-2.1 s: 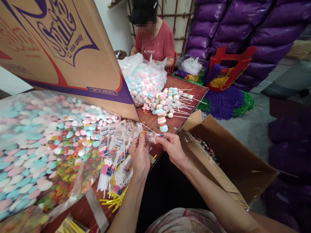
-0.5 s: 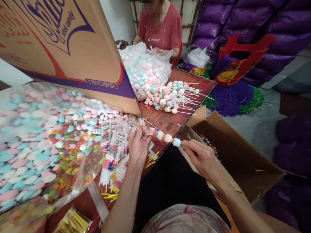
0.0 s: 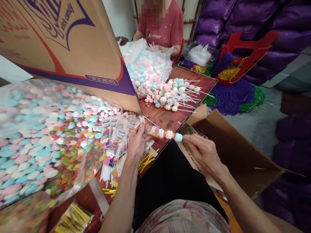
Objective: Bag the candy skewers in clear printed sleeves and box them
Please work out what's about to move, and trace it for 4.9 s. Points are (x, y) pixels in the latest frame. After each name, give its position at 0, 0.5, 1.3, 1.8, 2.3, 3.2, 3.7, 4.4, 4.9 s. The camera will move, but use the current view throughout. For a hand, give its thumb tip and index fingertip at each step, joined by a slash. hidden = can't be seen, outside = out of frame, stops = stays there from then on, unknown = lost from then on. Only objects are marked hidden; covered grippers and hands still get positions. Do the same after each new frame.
pastel candy skewer: (167, 134) (165, 134) (166, 134) (165, 131) (166, 131) (162, 136) (163, 132) (160, 137) (161, 137)
clear printed sleeve: (147, 129) (146, 129) (146, 130) (146, 126) (147, 124) (146, 128) (148, 126) (147, 128) (147, 122)
left hand: (146, 122)/(145, 126) (145, 122)/(145, 126) (140, 124)/(142, 128) (138, 123)/(140, 129) (140, 123)/(143, 127) (138, 123)/(144, 127) (142, 122)/(144, 126) (146, 123)/(146, 126) (153, 125)/(154, 128)
right hand: (187, 141)/(181, 140) (182, 143)/(177, 144) (183, 142)/(179, 142) (175, 144)/(171, 142) (176, 146)/(173, 142) (175, 145)/(172, 148) (178, 145)/(172, 142) (176, 147)/(171, 146) (173, 146)/(170, 149)

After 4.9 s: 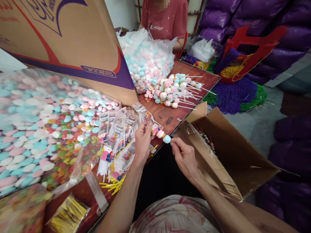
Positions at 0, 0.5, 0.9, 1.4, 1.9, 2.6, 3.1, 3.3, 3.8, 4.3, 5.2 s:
pastel candy skewer: (159, 133) (158, 134) (158, 133) (156, 131) (156, 130) (155, 131) (159, 128) (155, 130) (154, 132) (152, 133) (153, 134)
clear printed sleeve: (146, 118) (149, 120) (147, 123) (149, 122) (149, 122) (150, 122) (150, 115) (148, 121) (149, 125) (148, 128) (149, 130)
left hand: (152, 121)/(152, 124) (155, 123)/(156, 127) (151, 123)/(152, 124) (153, 124)/(154, 124) (156, 125)/(155, 123) (158, 127)/(159, 125) (149, 117)/(155, 120) (147, 108)/(153, 112) (149, 111)/(154, 119) (146, 113)/(150, 119) (149, 116)/(155, 123)
right hand: (171, 143)/(168, 145) (163, 144)/(163, 150) (170, 145)/(166, 145) (163, 142)/(162, 146) (164, 139)/(163, 145) (161, 140)/(156, 130) (164, 136)/(161, 127) (161, 138)/(157, 129) (164, 140)/(156, 131) (158, 143)/(156, 129) (160, 141)/(158, 138)

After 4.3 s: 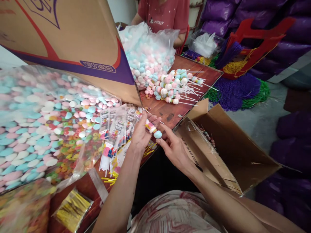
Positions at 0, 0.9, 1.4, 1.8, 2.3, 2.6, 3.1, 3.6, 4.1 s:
clear printed sleeve: (148, 124) (149, 126) (151, 126) (151, 128) (153, 129) (150, 127) (147, 126) stops
left hand: (146, 108)/(150, 115) (150, 112)/(156, 119) (154, 114)/(158, 123) (150, 114)/(157, 121) (153, 115)/(161, 123) (153, 115)/(156, 120) (154, 117)/(155, 120) (159, 120)/(158, 123) (161, 122)/(160, 124)
right hand: (158, 139)/(156, 125) (161, 137)/(159, 134) (160, 134)/(153, 130) (161, 140)/(154, 132) (161, 135)/(155, 130) (160, 136)/(156, 129) (159, 140)/(150, 133) (159, 133)/(151, 132) (157, 133)/(162, 140)

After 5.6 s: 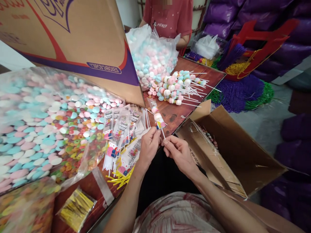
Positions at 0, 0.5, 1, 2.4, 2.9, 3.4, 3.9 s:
pastel candy skewer: (158, 118) (155, 115) (152, 120) (131, 123) (138, 124) (146, 119) (149, 123)
clear printed sleeve: (157, 117) (156, 117) (153, 122) (131, 125) (138, 124) (146, 119) (149, 121)
gold twist tie: hidden hidden hidden hidden (138, 137) (138, 132) (148, 137)
left hand: (159, 131)/(157, 140) (151, 129)/(158, 130) (161, 129)/(164, 131) (134, 134)/(130, 137) (139, 135)/(135, 135) (145, 131)/(144, 134) (150, 135)/(144, 142)
right hand: (163, 140)/(164, 148) (163, 137)/(167, 149) (160, 147)/(163, 157) (154, 147)/(152, 151) (147, 135)/(150, 140) (149, 132)/(150, 137) (150, 136)/(153, 139)

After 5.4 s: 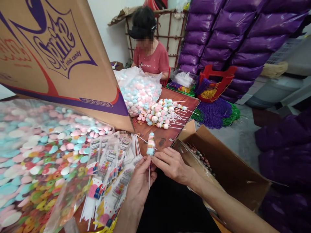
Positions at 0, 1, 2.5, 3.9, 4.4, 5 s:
pastel candy skewer: (151, 145) (168, 155) hidden hidden hidden hidden
clear printed sleeve: (151, 145) (168, 155) hidden hidden hidden hidden
pastel candy skewer: hidden hidden (163, 125) (160, 131) (158, 133) (162, 133)
left hand: (153, 156)/(150, 158) (160, 155)/(165, 162) (153, 124)/(154, 122) (153, 127)/(155, 126) (153, 130)/(157, 132) (151, 123)/(148, 121)
right hand: (156, 161)/(150, 162) (173, 156)/(172, 162) (174, 128)/(172, 128) (169, 133)/(167, 135) (165, 137)/(164, 140) (170, 137)/(169, 140)

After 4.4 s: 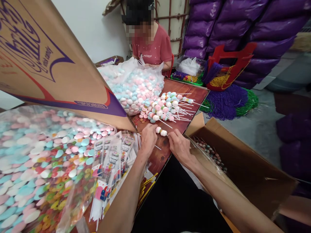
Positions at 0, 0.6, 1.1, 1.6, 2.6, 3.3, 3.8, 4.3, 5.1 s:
pastel candy skewer: (161, 131) (165, 132) (161, 140) (158, 140) (156, 141) (154, 148) stops
blue marshmallow: hidden hidden (150, 133) (151, 134) (150, 139) (149, 143) stops
clear printed sleeve: hidden hidden hidden hidden (143, 212) (153, 206) (153, 201) outside (158, 177)
left hand: (155, 128)/(161, 129) (154, 120)/(150, 118) (152, 136)/(152, 130) (150, 136)/(154, 135) (145, 138)/(150, 133) (117, 165)/(111, 162) (123, 175)/(125, 175) (150, 180)/(156, 181) (162, 173)/(162, 172)
right hand: (170, 135)/(168, 139) (175, 135)/(173, 138) (173, 144)/(170, 148) (170, 145)/(167, 149) (168, 147)/(166, 150) (155, 217)/(150, 214) (162, 202)/(162, 208) (181, 211)/(171, 211) (167, 161)/(157, 160)

